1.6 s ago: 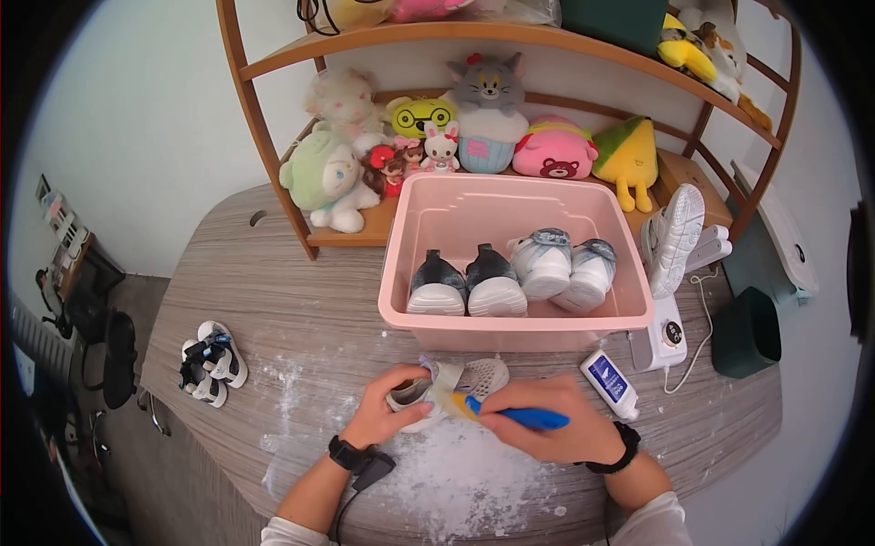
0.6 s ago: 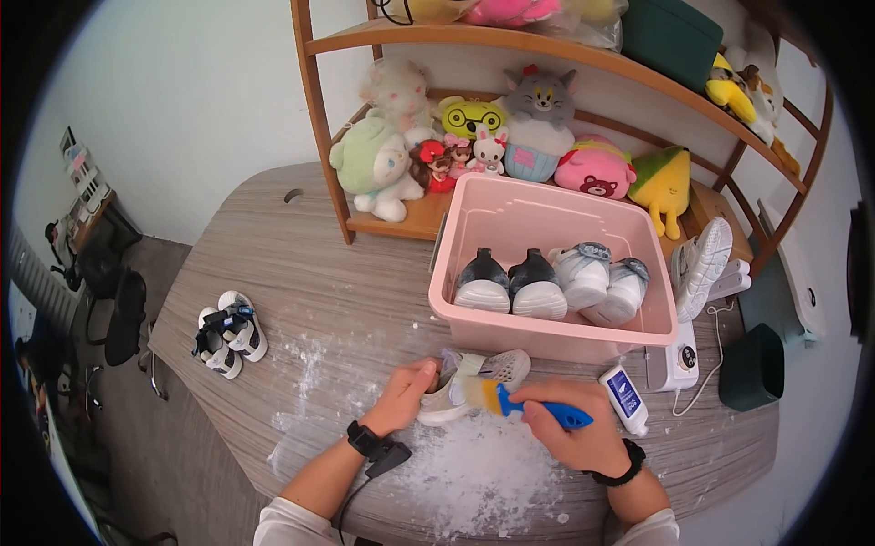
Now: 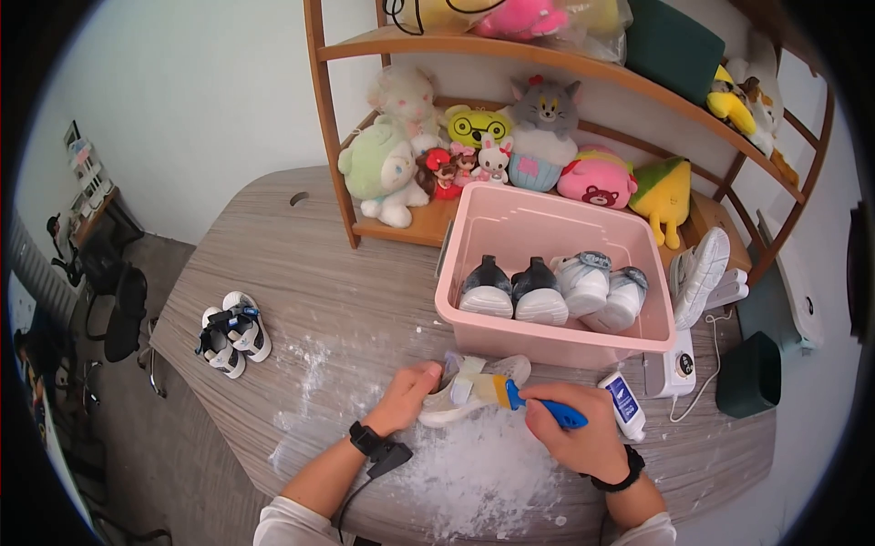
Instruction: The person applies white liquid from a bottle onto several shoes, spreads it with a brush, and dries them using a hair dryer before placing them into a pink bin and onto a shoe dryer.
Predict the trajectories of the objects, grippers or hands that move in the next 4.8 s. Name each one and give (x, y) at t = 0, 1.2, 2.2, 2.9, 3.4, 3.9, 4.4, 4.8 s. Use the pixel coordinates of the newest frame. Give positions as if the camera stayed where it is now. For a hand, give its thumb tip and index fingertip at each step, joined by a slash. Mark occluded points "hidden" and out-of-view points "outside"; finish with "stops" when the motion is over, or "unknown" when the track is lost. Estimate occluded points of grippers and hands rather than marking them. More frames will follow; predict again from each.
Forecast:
blue-handled brush: (526, 399) (529, 400) (507, 404) (578, 405) (553, 400) (489, 398) (556, 411) (557, 399)
left hand: (434, 367)/(434, 390) (443, 397)/(449, 355) (442, 379)/(438, 346) (444, 380)/(436, 346) (445, 387)/(442, 345) (441, 390)/(442, 346) (450, 388)/(445, 347) (460, 413)/(462, 364)
right hand: (531, 410)/(528, 395) (533, 406)/(529, 396) (513, 431)/(507, 415) (591, 439)/(576, 428) (543, 464)/(546, 430) (485, 465)/(487, 420) (553, 458)/(565, 431) (553, 453)/(561, 419)

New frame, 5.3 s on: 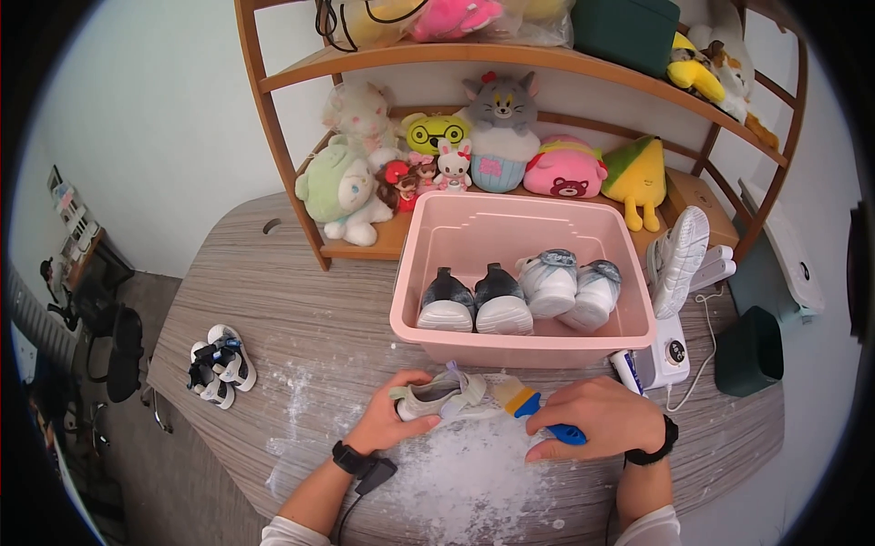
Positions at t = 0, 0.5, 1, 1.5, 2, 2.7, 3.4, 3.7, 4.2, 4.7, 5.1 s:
blue-handled brush: (536, 409) (589, 392) (557, 403) (561, 403) (542, 410) stops
white bottle with blue label: (626, 373) (626, 373) (626, 373) (626, 373) (623, 373) (618, 385) (629, 377) (642, 400) (543, 392) (541, 384) (521, 416)
left hand: (438, 421)/(430, 380) (432, 416)/(427, 376) (430, 415)/(426, 377) (431, 415)/(427, 378) (432, 416)/(426, 376) (435, 424)/(425, 408) (435, 424)/(425, 409) (436, 425)/(424, 411) (436, 424)/(421, 414) stops
right hand: (533, 464)/(543, 434) (571, 405)/(590, 396) (553, 419)/(557, 405) (555, 423)/(550, 406) (618, 404)/(619, 387) (627, 406)/(638, 375) (632, 400)/(643, 373) (628, 405)/(650, 374) (546, 397)/(557, 368) (548, 386)/(559, 365) (522, 423)/(540, 392)

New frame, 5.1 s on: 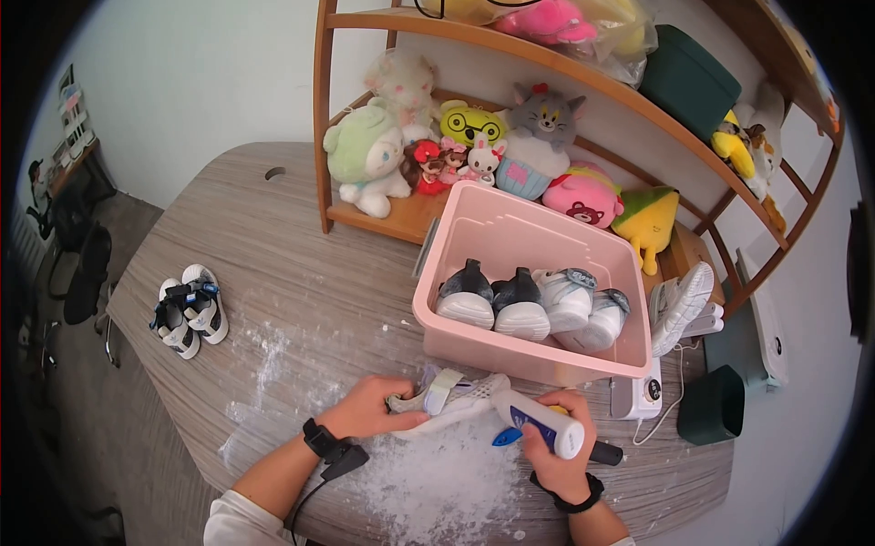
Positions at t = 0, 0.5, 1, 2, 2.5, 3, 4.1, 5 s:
light gray child's shoe with strap: (447, 397) (446, 399) (447, 397) (449, 413) (450, 416) (449, 414) (448, 415) (452, 402)
white bottle with blue label: (540, 423) (524, 438) (487, 463) (477, 477) (425, 495) (424, 498) (412, 501) (513, 446)
left hand: (424, 419)/(402, 406) (426, 418)/(402, 406) (425, 417)/(399, 406) (409, 430)/(402, 418) (412, 432)/(406, 420) (415, 432)/(408, 421) (418, 432)/(403, 420) (414, 416)/(407, 413)
right hand: (519, 431)/(543, 403) (495, 437)/(510, 408) (464, 459)/(477, 428) (453, 476)/(459, 446) (413, 495)/(408, 465) (431, 495)/(416, 461) (424, 501)/(397, 469) (489, 448)/(498, 417)

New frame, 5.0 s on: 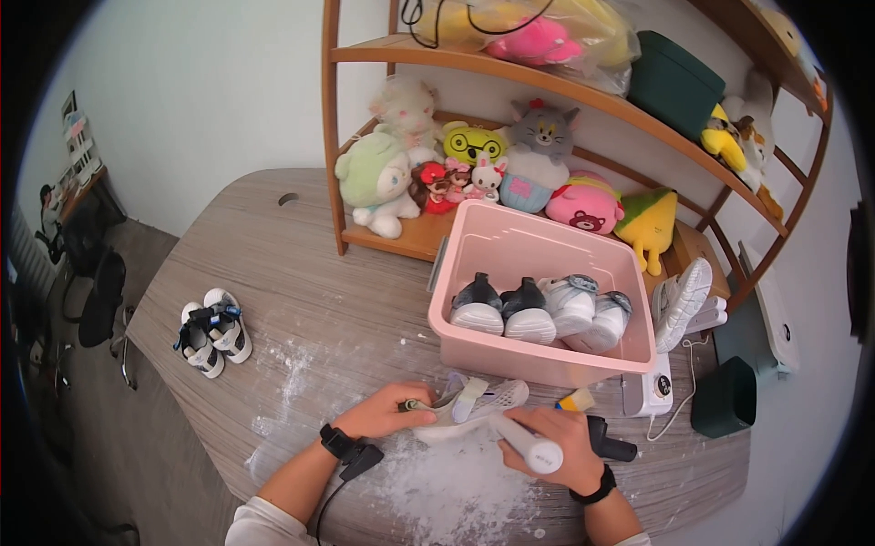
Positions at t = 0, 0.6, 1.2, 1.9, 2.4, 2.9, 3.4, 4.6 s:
light gray child's shoe with strap: (469, 407) (474, 407) (475, 426) (477, 439) (468, 428) (452, 412) (455, 447) (458, 449)
white bottle with blue label: (528, 444) (573, 392) (565, 398) (574, 403) (568, 419) (559, 434) (534, 448) (518, 421)
left hand: (434, 421)/(427, 419) (437, 434)/(438, 423) (442, 430)/(454, 395) (453, 461)/(470, 414) (440, 436)/(464, 401) (423, 402)/(419, 369) (431, 417)/(443, 392) (432, 421)/(446, 391)
right hand: (505, 446)/(512, 416) (553, 404)/(564, 392) (548, 414)/(560, 399) (554, 416)/(562, 396) (545, 441)/(547, 417) (538, 455)/(537, 425) (511, 472)/(506, 436) (509, 441)/(534, 400)

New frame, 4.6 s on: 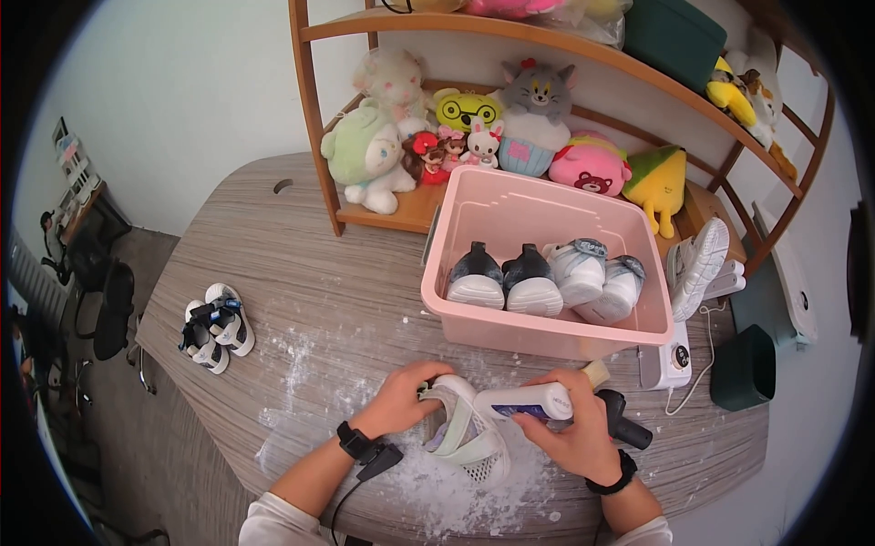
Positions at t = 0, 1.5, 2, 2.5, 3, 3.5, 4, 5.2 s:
light gray child's shoe with strap: (466, 431) (466, 447) (467, 446) (469, 418) (474, 421) (481, 409) (479, 410) (471, 392)
white bottle with blue label: (525, 403) (525, 418) (576, 409) (645, 367) (633, 384) (630, 388) stops
black and red hair dryer: (617, 416) (617, 416) (617, 416) (617, 416) (617, 416) (617, 416) (611, 421) (545, 374)
left hand: (438, 403)/(451, 370) (440, 424)/(461, 398) (442, 421)/(461, 399) (441, 398)/(448, 372) (446, 446)/(468, 383) (454, 428)/(454, 386) (452, 421)/(453, 385) (451, 409)/(424, 404)
right hand: (516, 424)/(541, 379) (527, 432)/(549, 405) (590, 427)/(591, 393) (659, 385)/(657, 359) (638, 413)/(650, 383) (640, 423)/(648, 401) (601, 441)/(623, 394) (539, 392)/(574, 343)

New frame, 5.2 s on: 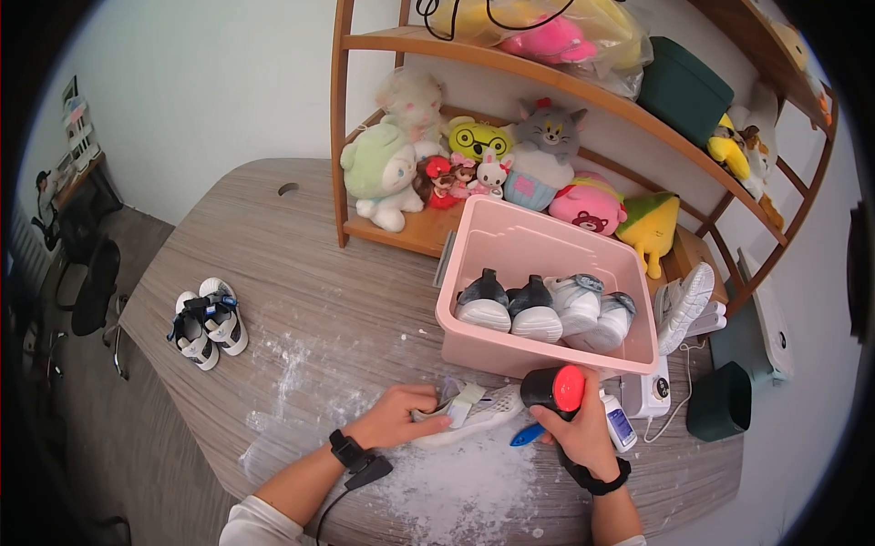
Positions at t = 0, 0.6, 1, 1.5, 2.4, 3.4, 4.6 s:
black and red hair dryer: (554, 390) (531, 411) (526, 414) (511, 426) (498, 444) (456, 485) (535, 420)
left hand: (448, 424)/(421, 418) (451, 427)/(429, 422) (451, 439)/(420, 429) (451, 445)/(423, 435) (443, 454)/(418, 443) (447, 449)/(417, 442) (445, 440)/(421, 425)
right hand: (534, 412)/(567, 369) (511, 440)/(544, 390) (508, 443)/(537, 390) (498, 450)/(524, 402) (488, 468)/(512, 419) (466, 506)/(464, 468) (519, 440)/(543, 393)

